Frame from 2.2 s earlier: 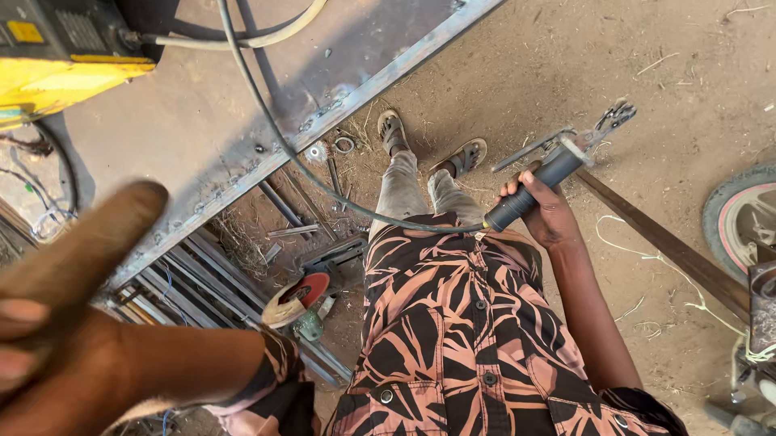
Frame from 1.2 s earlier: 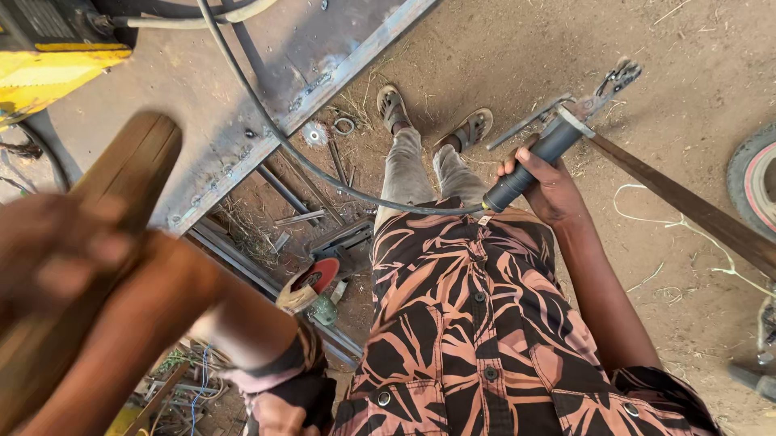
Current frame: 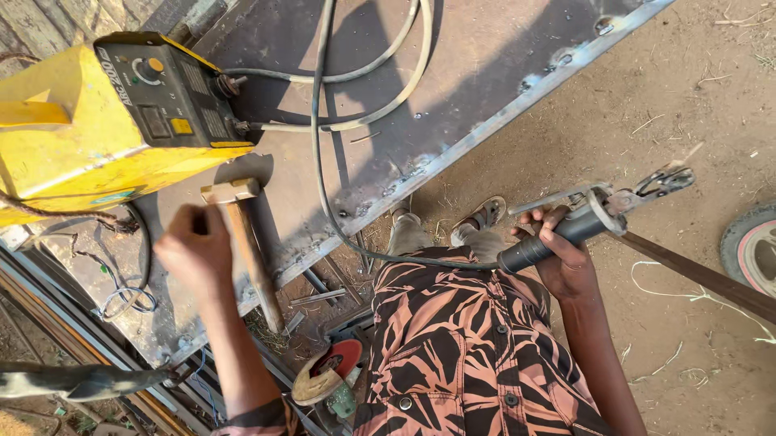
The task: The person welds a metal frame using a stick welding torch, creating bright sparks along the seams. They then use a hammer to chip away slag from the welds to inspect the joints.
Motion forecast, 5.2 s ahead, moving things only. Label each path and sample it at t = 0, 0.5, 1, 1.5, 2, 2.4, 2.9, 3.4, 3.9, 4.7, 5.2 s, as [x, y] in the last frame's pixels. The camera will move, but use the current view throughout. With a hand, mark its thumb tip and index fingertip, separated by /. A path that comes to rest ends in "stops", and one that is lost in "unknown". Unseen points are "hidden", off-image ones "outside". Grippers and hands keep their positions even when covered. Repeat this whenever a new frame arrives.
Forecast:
black welding electrode holder with rod and cable: [580, 225] [443, 211] [286, 168] [366, 218] [370, 215] [372, 212] [374, 214] [383, 219] [383, 221] [378, 215] [377, 214]
left hand: [215, 196]/[217, 213] [459, 229]/[428, 158] [328, 187]/[325, 149] [388, 217]/[359, 183] [389, 216]/[367, 185] [391, 214]/[368, 184] [393, 215]/[368, 184] [398, 223]/[366, 177] [398, 224]/[366, 179] [396, 220]/[370, 184] [395, 217]/[371, 185]
right hand: [542, 236]/[549, 227] [434, 250]/[435, 209] [305, 282]/[305, 201] [530, 302]/[531, 298] [511, 305]/[508, 304] [502, 279]/[500, 275] [458, 276]/[457, 263] [459, 269]/[457, 257] stops

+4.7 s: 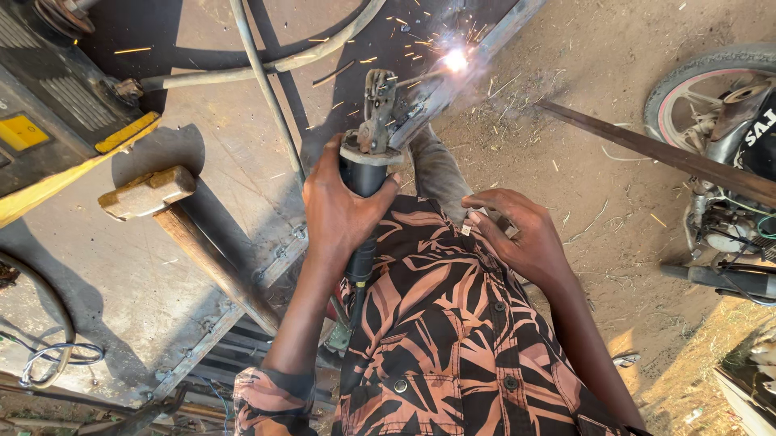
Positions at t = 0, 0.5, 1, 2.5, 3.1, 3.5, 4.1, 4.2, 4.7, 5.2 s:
black welding electrode holder with rod and cable: [366, 174] [364, 172] [370, 171] [368, 172] [377, 149] [395, 133] [401, 119] stops
left hand: [392, 177]/[343, 133] [390, 173]/[344, 133] [394, 172]/[349, 131] [392, 172]/[345, 128] [406, 151]/[349, 108] [423, 131]/[371, 95] [430, 119]/[381, 77] [430, 120]/[382, 80] stops

